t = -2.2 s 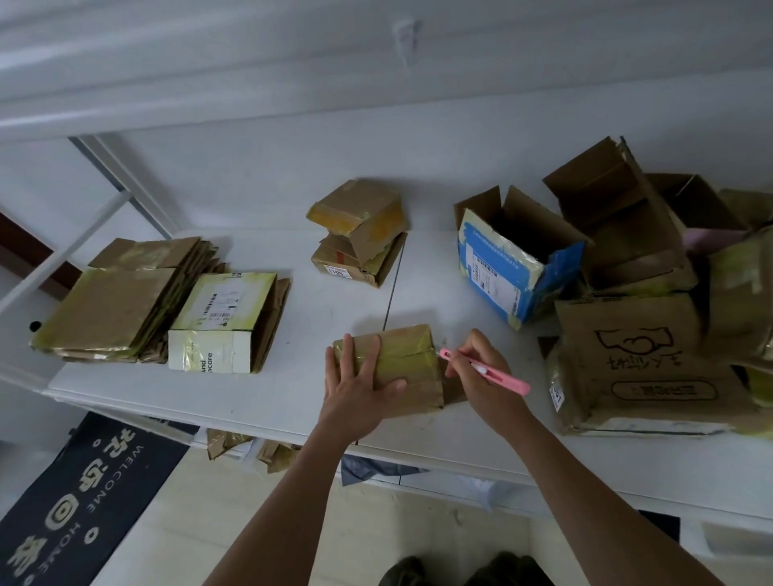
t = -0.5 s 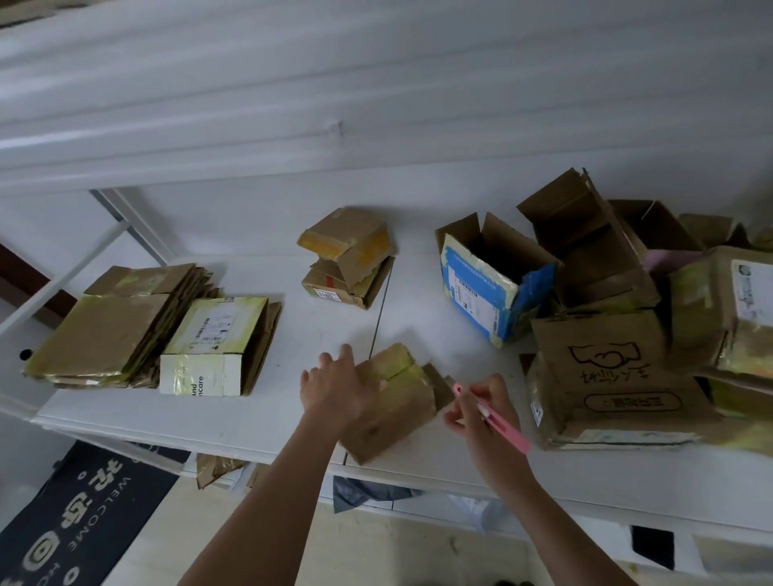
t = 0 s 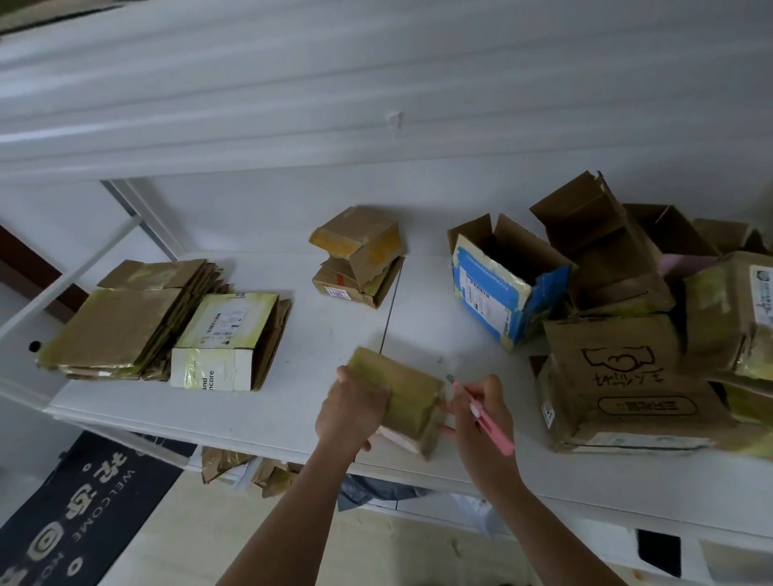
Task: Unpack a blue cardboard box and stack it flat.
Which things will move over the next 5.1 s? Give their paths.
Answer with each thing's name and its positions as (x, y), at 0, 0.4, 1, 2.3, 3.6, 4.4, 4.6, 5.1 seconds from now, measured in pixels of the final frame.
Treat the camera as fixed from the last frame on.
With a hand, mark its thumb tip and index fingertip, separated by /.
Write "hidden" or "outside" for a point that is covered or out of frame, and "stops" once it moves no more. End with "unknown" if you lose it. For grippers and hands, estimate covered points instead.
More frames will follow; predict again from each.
small brown box with yellow-green tape: (396, 399) (390, 395) (390, 395) (390, 397) (389, 398) (368, 410) (370, 397) (359, 385)
pink utility knife: (483, 418) (502, 375) (479, 390) (474, 423) hidden (470, 412) stops
left hand: (377, 382)/(349, 376) (407, 393)/(381, 351) (409, 405)/(375, 351) (412, 407)/(375, 353) (392, 406)/(372, 352) (346, 404)/(333, 406) (345, 405)/(326, 400) (341, 390)/(323, 389)
right hand: (458, 389)/(463, 402) (472, 357)/(466, 368) (452, 370)/(457, 381) (444, 394)/(455, 411) (395, 375)/(389, 352) (390, 377)/(389, 369) (404, 353)/(402, 349) (398, 372)/(388, 356)

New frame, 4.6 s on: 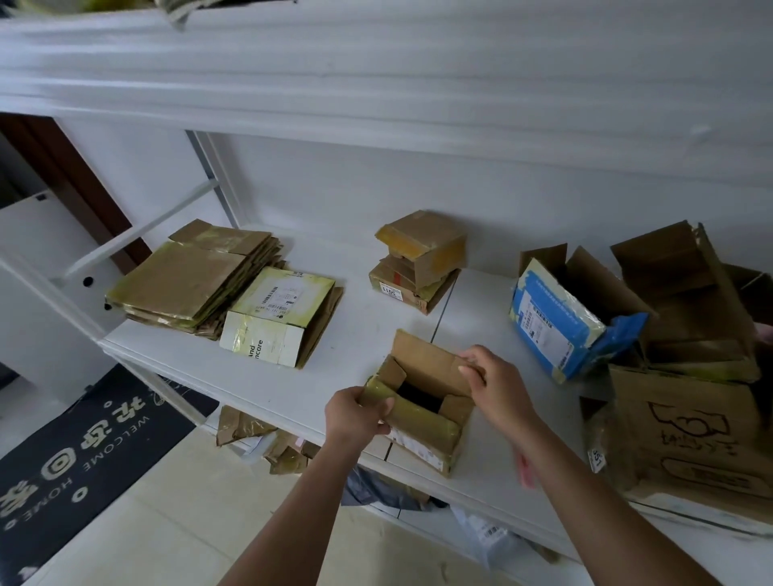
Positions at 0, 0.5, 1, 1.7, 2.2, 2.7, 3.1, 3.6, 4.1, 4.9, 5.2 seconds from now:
small brown box with yellow-green tape: (418, 401) (413, 386) (418, 403) (417, 391) (412, 414) (411, 412) (317, 332) (271, 319) (276, 321) (273, 305) (273, 305)
small brown box with orange tape: (423, 245) (423, 245) (423, 245) (423, 245) (423, 245) (423, 245) (423, 245) (423, 245) (423, 245) (407, 258) (412, 333)
left hand: (392, 403)/(370, 393) (390, 387)/(371, 382) (391, 439)/(377, 391) (393, 384)/(369, 366) (344, 420)/(344, 425) (359, 407)/(353, 410) (282, 370)/(273, 374) (281, 340)/(260, 311) (291, 347)/(279, 324) (315, 333)/(330, 320) (348, 318)/(343, 300)
right hand: (462, 365)/(459, 360) (457, 383)/(455, 364) (423, 401)/(460, 351) (464, 408)/(452, 342) (418, 451)/(405, 424) (410, 446)/(427, 403) (337, 364)/(360, 317) (307, 323)/(300, 308) (313, 321)/(303, 309) (432, 264)/(426, 283) (454, 355)/(444, 351)

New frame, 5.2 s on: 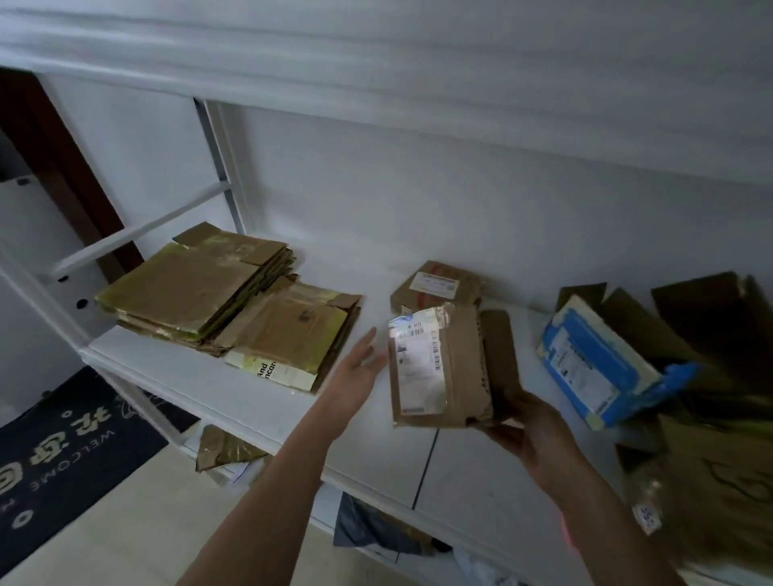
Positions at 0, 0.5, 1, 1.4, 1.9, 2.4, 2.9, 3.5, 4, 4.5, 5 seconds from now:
small brown box with orange tape: (447, 366) (463, 435) (459, 452) (469, 470) (465, 473) (469, 472) (468, 472) (475, 467) (482, 468) stops
pink utility knife: (565, 527) (565, 527) (585, 468) (561, 436) (520, 434) (501, 452) (564, 540) (658, 532) (636, 521) (622, 515) (634, 569)
left hand: (389, 348)/(379, 325) (453, 397)/(448, 363) (481, 416)/(452, 375) (465, 452)/(426, 400) (466, 451)/(426, 406) (451, 457)/(433, 409) (451, 454)/(430, 410) (441, 438)/(418, 449) (509, 490)/(483, 419) (515, 491)/(484, 420) (512, 499)/(491, 427)
right hand: (500, 395)/(487, 390) (494, 500)/(479, 499) (570, 483)/(564, 460) (541, 447)/(542, 414) (484, 414)/(487, 416) (467, 429)/(477, 437) (507, 508)/(525, 521) (615, 497)/(607, 497) (586, 479)/(589, 489) (572, 468)/(579, 484) (567, 512)/(581, 532)

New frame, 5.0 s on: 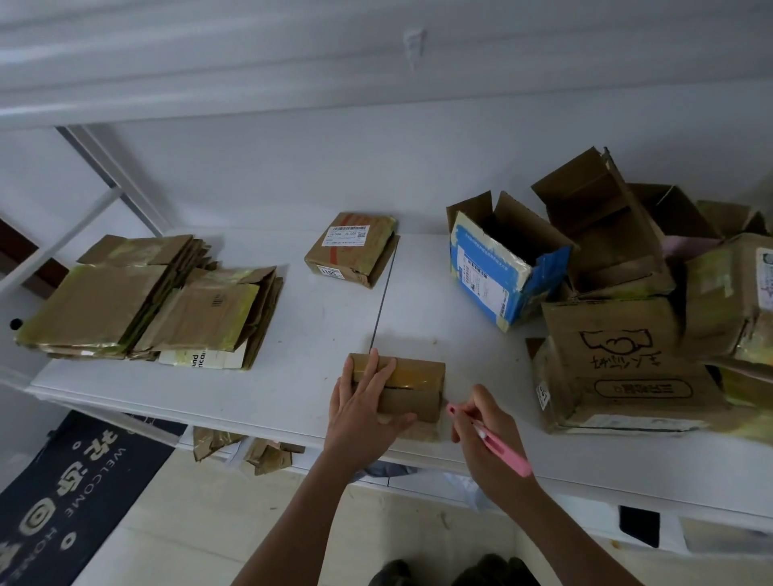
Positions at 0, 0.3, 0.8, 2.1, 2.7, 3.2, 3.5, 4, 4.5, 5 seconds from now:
small brown box with orange tape: (397, 394) (398, 396) (391, 410) (385, 381) stops
pink utility knife: (489, 440) (509, 391) (477, 414) (467, 360) (494, 387) (473, 363) (481, 379) (475, 358) (470, 364) (496, 397)
left hand: (415, 411)/(391, 355) (412, 399)/(397, 363) (390, 384)/(360, 350) (401, 390)/(401, 348) (402, 389)/(399, 345) stops
right hand: (452, 409)/(459, 422) (477, 364)/(478, 375) (453, 386)/(453, 391) (435, 347)/(442, 356) (455, 369)/(463, 382) (442, 350)/(449, 359) (446, 364)/(453, 374) (444, 346)/(451, 354) (440, 349)/(444, 357) (456, 378)/(465, 390)

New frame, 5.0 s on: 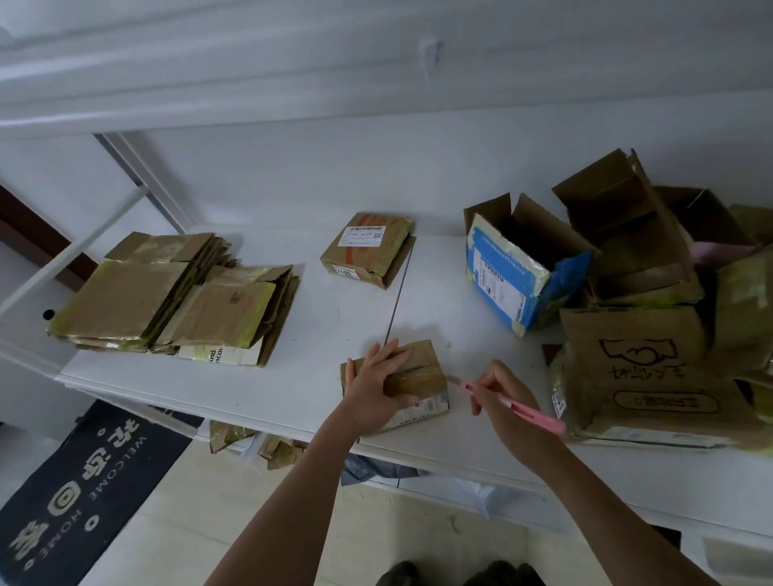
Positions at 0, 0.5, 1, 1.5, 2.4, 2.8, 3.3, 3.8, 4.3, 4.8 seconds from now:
small brown box with orange tape: (396, 385) (394, 381) (387, 408) (384, 408) (405, 409) (408, 405) (384, 395) (368, 370) (380, 364) (354, 414)
pink utility knife: (510, 405) (484, 397) (464, 399) stops
left hand: (414, 396)/(411, 345) (415, 381)/(359, 362) (384, 390)/(367, 374) (369, 392)/(378, 379) (390, 398)/(376, 392) (370, 382)/(383, 391) (341, 352)/(355, 365) (363, 373)/(312, 356) (324, 385)/(334, 358) (306, 387)/(310, 409)
right hand: (469, 383)/(478, 396) (486, 381)/(481, 356) (388, 376)/(414, 338) (370, 384)/(409, 348) (412, 392)/(426, 352) (427, 395)/(442, 355) (434, 355)/(434, 373) (422, 354)/(424, 376) (439, 353)/(434, 357) (422, 448)/(420, 466)

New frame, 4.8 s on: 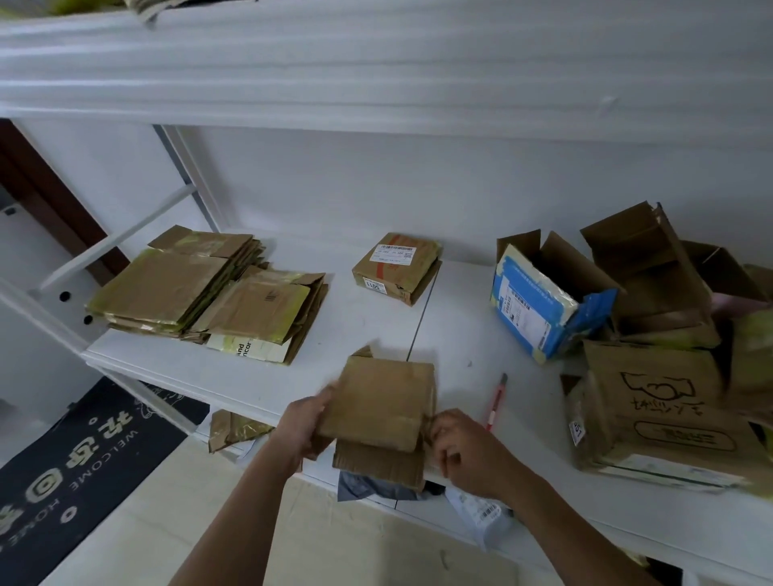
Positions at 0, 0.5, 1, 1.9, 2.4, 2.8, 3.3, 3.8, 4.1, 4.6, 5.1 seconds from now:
small brown box with orange tape: (382, 417) (374, 418) (384, 397) (396, 358) (390, 367) (360, 365) (367, 406) (337, 329) (262, 288) (263, 321) (276, 318)
left hand: (338, 385)/(336, 409) (322, 408)/(330, 409) (339, 398)/(338, 387) (339, 382)/(347, 352) (331, 398)/(341, 372) (319, 383)/(330, 382) (320, 430)/(318, 434) (296, 372)/(294, 376) (247, 320)/(200, 313) (268, 318)/(265, 300) (277, 320)/(271, 299)
right hand: (446, 456)/(444, 473) (408, 398)/(438, 375) (422, 401)/(443, 370) (427, 362)/(467, 339) (411, 358)/(453, 342) (431, 339)/(443, 318) (381, 423)/(382, 401) (363, 362)/(390, 326) (288, 297)/(303, 263) (284, 303)/(287, 277) (284, 303)/(289, 282)

